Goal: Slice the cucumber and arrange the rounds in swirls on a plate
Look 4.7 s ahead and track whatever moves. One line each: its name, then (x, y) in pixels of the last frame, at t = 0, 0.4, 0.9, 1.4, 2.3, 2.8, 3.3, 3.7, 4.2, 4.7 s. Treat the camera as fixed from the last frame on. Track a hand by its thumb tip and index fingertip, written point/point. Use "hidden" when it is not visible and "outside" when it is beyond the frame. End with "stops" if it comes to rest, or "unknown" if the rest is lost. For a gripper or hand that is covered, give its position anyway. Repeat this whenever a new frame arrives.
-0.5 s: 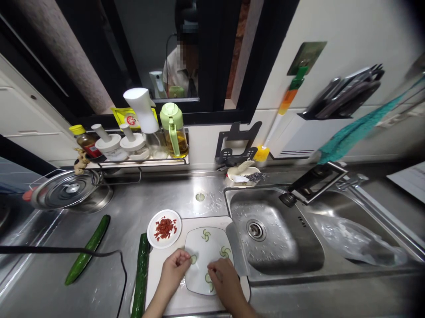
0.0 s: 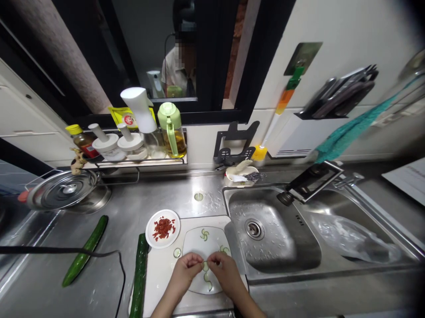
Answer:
thin cucumber slice: (205, 265) (204, 266) (205, 269) (206, 278) (207, 280) stops
thin cucumber slice: (177, 253) (177, 253) (177, 253) (177, 253) (177, 253) (177, 253) (177, 253) (177, 252) (179, 252) (192, 260)
left hand: (205, 262)/(202, 262) (203, 258)/(204, 266) (204, 266)/(201, 265) (201, 281)/(202, 282) (203, 284)/(205, 288) (203, 283)/(205, 286) (177, 261)/(179, 259) (174, 255)/(175, 250) (175, 254)/(176, 257) (192, 258)/(188, 260)
right hand: (210, 260)/(208, 265) (209, 260)/(208, 266) (211, 264)/(210, 270) (213, 270)/(210, 275) (212, 271)/(210, 277) (211, 272)/(210, 276) (219, 270)/(218, 277) (216, 275)/(215, 281) (213, 275)/(212, 280) (198, 259)/(195, 258)

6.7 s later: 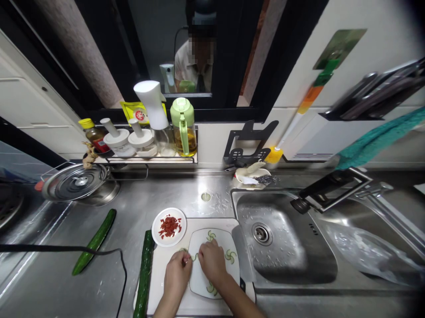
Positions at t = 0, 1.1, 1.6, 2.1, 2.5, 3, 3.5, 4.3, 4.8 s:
thin cucumber slice: (183, 250) (183, 250) (183, 250) (183, 253) (184, 254) (191, 260) (198, 264) (196, 259) (195, 259)
left hand: (188, 257)/(190, 262) (187, 259)/(191, 254) (178, 256)/(178, 250) (179, 254)/(180, 250) (181, 254)/(183, 256) (192, 259)/(188, 259) (198, 262)/(196, 263) (196, 255)/(195, 252) (191, 251)/(194, 253)
right hand: (201, 251)/(201, 255) (202, 262)/(199, 257) (207, 266)/(204, 263) (208, 268)/(204, 266) (208, 268)/(204, 266) (204, 263)/(198, 260) (202, 263)/(201, 266) (202, 262)/(200, 269) (201, 262)/(197, 268)

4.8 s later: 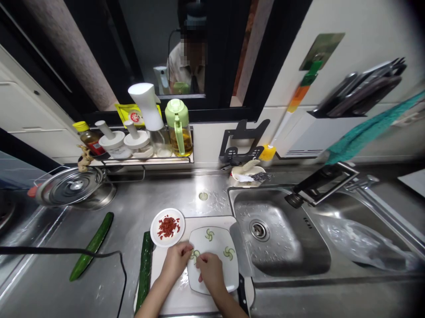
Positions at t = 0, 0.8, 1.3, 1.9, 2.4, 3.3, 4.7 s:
red goji berry: hidden hidden hidden hidden (164, 233) (193, 254) (193, 254)
left hand: (190, 250)/(193, 251) (189, 250)/(193, 253) (189, 249)/(192, 253) (182, 245)/(185, 248) (163, 233)/(164, 232) (191, 253)/(192, 260) (189, 254)/(193, 258)
right hand: (200, 260)/(196, 266) (202, 255)/(199, 262) (202, 255)/(198, 256) (204, 258)/(200, 260) (206, 260)/(202, 265) (204, 259)/(201, 263) (202, 256)/(200, 260)

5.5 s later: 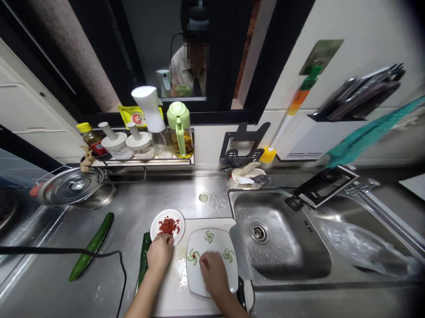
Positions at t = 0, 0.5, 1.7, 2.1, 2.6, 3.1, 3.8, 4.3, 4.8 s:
red goji berry: (171, 235) (186, 239) (209, 236) stops
red goji berry: hidden hidden hidden hidden hidden hidden (177, 232) (180, 235) (213, 250)
left hand: (172, 236)/(173, 239) (184, 240)/(186, 242) (207, 238)/(210, 239) (207, 238)/(209, 241) (207, 238)/(209, 240) (196, 239)/(198, 237) (177, 234)/(178, 233) (178, 237)/(180, 236) (210, 250)/(214, 252)
right hand: (205, 259)/(201, 264) (212, 255)/(209, 259) (217, 243)/(209, 238) (216, 243)/(209, 238) (216, 242)/(210, 236) (217, 243)/(211, 238) (217, 252)/(211, 249) (224, 258)/(218, 256) (239, 263)/(232, 260)

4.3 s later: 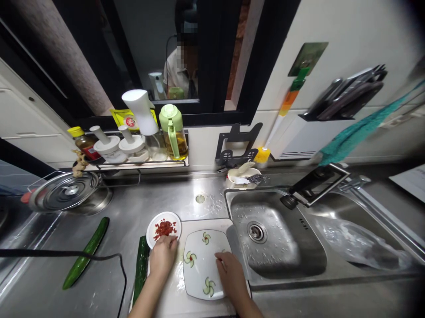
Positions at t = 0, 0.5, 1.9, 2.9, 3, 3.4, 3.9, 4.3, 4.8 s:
red goji berry: (176, 238) (209, 251) (224, 255) stops
left hand: (174, 240)/(176, 238) (207, 251)/(210, 253) (223, 260)/(226, 262) (222, 259)/(225, 263) (222, 259)/(225, 263) (223, 259)/(226, 262) (222, 260)/(226, 260) (217, 256)/(221, 257) (155, 243)/(157, 242)
right hand: (220, 259)/(214, 257) (235, 263)/(229, 261) (229, 255)/(226, 258) (231, 255)/(226, 256) (230, 254)/(226, 257) (231, 255)/(227, 258) (231, 255)/(227, 256) (232, 253)/(228, 254) (218, 256)/(213, 259)

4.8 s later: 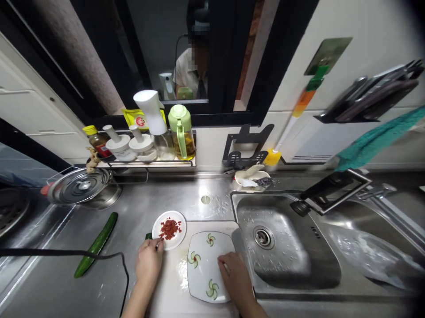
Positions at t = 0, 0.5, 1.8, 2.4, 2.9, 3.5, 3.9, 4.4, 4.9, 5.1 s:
red goji berry: (162, 238) (162, 238) (212, 291) stops
left hand: (160, 241)/(161, 240) (161, 241)/(162, 239) (210, 291)/(214, 295) (209, 291)/(214, 294) (208, 291)/(214, 294) (209, 291)/(214, 296) (210, 292)/(215, 294) (208, 291)/(211, 292) (192, 277)/(186, 270) (193, 279)/(191, 272)
right hand: (222, 260)/(217, 262) (218, 264)/(213, 266) (220, 293)/(215, 295) (217, 290)/(215, 295) (219, 292)/(216, 296) (219, 292)/(215, 296) (219, 291)/(216, 296) (223, 291)/(220, 295) (243, 278)/(239, 269) (241, 276)/(237, 267)

